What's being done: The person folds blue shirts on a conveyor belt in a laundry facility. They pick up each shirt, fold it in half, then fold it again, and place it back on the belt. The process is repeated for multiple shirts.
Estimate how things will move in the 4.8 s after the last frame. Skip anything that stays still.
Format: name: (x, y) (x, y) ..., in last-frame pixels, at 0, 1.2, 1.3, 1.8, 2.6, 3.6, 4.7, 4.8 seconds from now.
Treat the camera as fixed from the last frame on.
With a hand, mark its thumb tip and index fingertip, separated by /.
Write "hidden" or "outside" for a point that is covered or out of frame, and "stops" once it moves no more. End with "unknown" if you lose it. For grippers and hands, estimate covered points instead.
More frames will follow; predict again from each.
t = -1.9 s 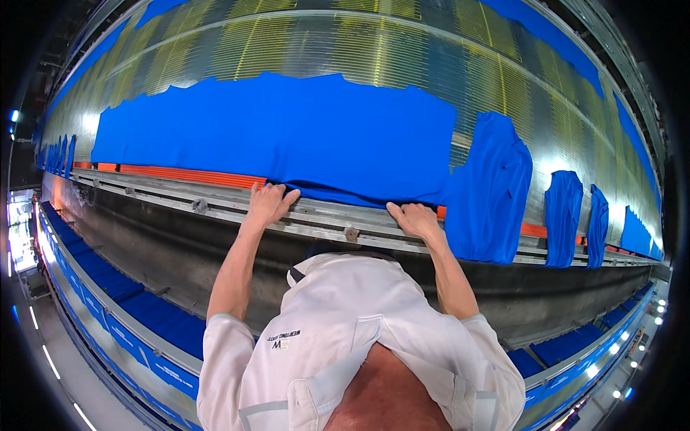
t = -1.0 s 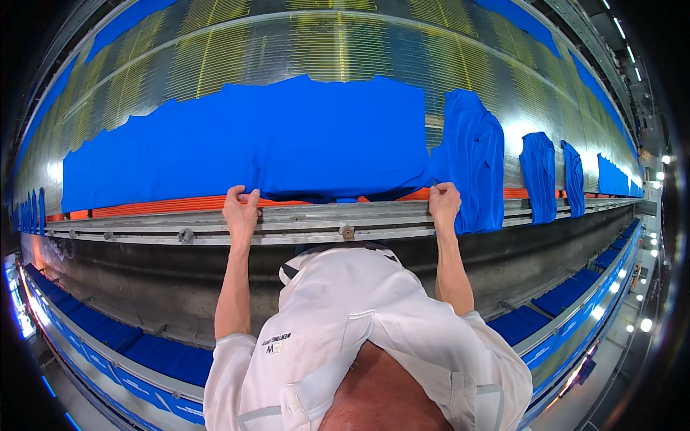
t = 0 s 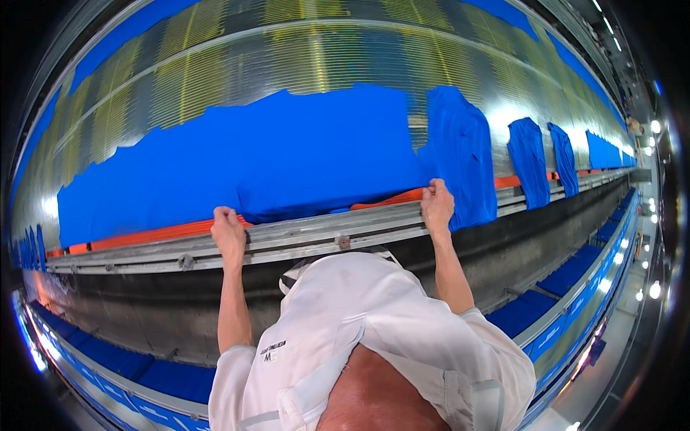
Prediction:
blue shirt: (460, 156) (450, 159) (450, 159) (450, 158) (480, 159) (488, 160) (457, 147) (456, 150)
left hand: (231, 211)/(229, 214) (256, 214)/(231, 210) (253, 214)/(228, 211) (381, 176)/(371, 176) (417, 149)/(412, 149) (421, 156)/(416, 155) (382, 138)/(379, 139) (381, 142)/(378, 143)
right hand: (427, 189)/(431, 181) (474, 157)/(475, 160) (474, 157)/(476, 159) (490, 146)/(487, 147) (511, 134)/(510, 137) (526, 158)/(524, 159) (500, 135)/(498, 137) (500, 138)/(497, 140)

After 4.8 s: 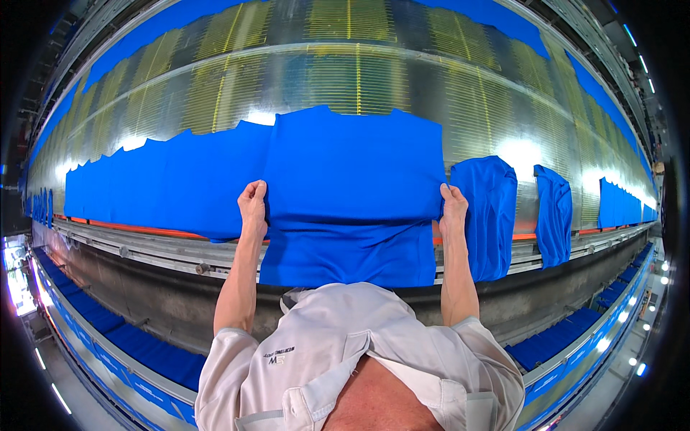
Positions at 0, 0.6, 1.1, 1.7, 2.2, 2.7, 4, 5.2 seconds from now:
left hand: (263, 181)/(266, 181) (261, 190)/(263, 189) (262, 195)/(264, 195) (263, 197)/(265, 197) (269, 198)/(261, 187) (344, 163)/(347, 140) (246, 277)/(239, 281) (307, 240)/(290, 248)
right hand: (443, 184)/(440, 186) (441, 194)/(439, 196) (441, 196)/(439, 198) (441, 198)/(439, 200) (441, 195)/(448, 189) (351, 163)/(355, 140) (419, 279)/(419, 289) (395, 250)/(409, 251)

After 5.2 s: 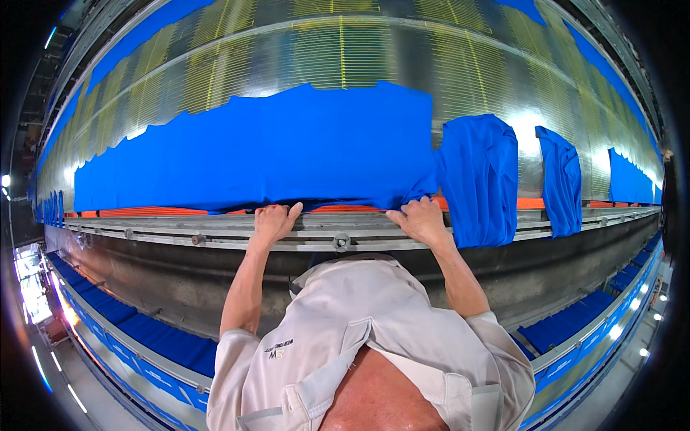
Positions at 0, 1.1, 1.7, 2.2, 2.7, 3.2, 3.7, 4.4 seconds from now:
blue shirt: (350, 151) (346, 147) (343, 144) (338, 148) (334, 141) (359, 151) stops
left hand: (301, 206)/(286, 217) (260, 198)/(256, 198) (253, 191)/(253, 195) (253, 192)/(251, 195) (252, 200)/(248, 196) (251, 192)/(245, 193) outside/(222, 425) (282, 298)/(284, 284)
right hand: (390, 213)/(407, 216) (434, 190)/(437, 191) (430, 184)/(436, 191) (446, 184)/(450, 177) (457, 196)/(459, 186) (382, 158)/(392, 132) (383, 150)/(393, 128) (489, 166)/(508, 159)

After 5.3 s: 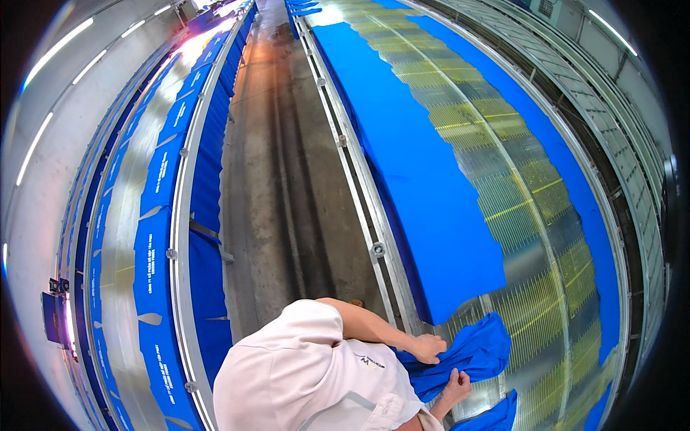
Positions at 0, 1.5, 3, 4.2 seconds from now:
blue shirt: (466, 357) (449, 352) (458, 352) (484, 377)
left hand: (438, 362)/(433, 353) (428, 319)/(423, 296) (450, 296)/(444, 289) (471, 274)/(466, 278)
right hand: (455, 372)/(458, 374) (465, 405)/(461, 398) (463, 401)/(460, 400) (504, 427)/(500, 428)

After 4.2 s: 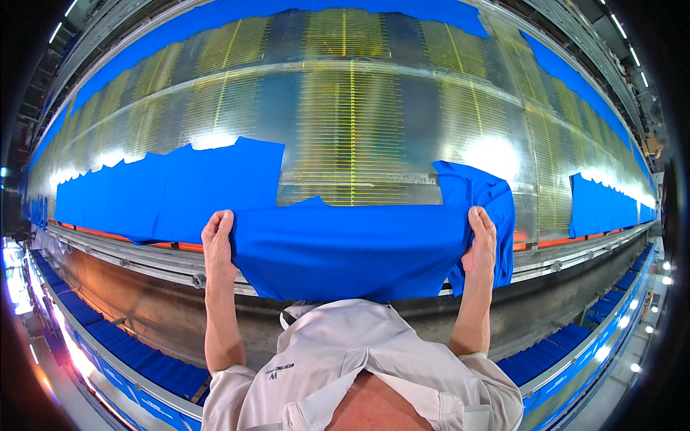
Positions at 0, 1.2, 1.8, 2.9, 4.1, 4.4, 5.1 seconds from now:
blue shirt: (347, 248) (351, 210) stops
left hand: (230, 209)/(235, 215) (261, 198)/(262, 200) (259, 207)/(261, 209) (259, 211)/(261, 211) (256, 223)/(248, 218) (313, 198)/(298, 170) unknown
right hand: (472, 207)/(469, 214) (441, 198)/(438, 197) unknown

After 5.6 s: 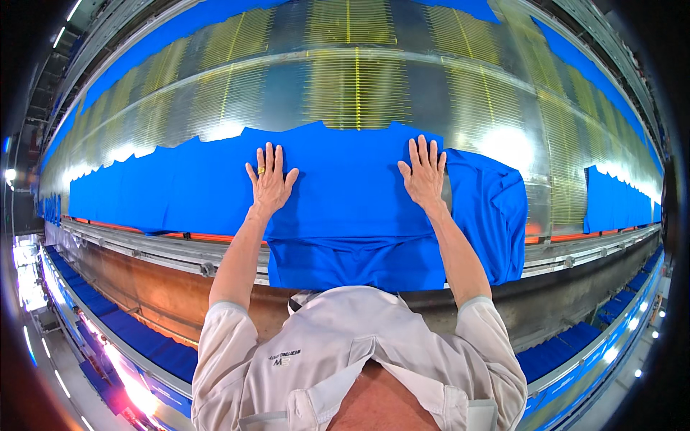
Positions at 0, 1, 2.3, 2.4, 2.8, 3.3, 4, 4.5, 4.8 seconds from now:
blue shirt: (355, 203) (356, 209) (364, 186) (364, 184) (362, 185) (359, 184) stops
left hand: (294, 170)/(275, 148) (287, 281)/(286, 282) (298, 240)/(284, 249) (301, 240)/(286, 246) (282, 246)/(276, 242) (265, 230)/(261, 230) (256, 235)/(253, 231) (275, 233)/(263, 213) (275, 234)/(262, 215)
right hand: (402, 163)/(415, 142) (438, 285)/(440, 289) (402, 248)/(419, 254) (403, 245)/(420, 252) (438, 247)/(446, 248) (447, 235)/(451, 238) (456, 241)/(457, 239) (430, 245)/(436, 230) (429, 248)/(435, 234)

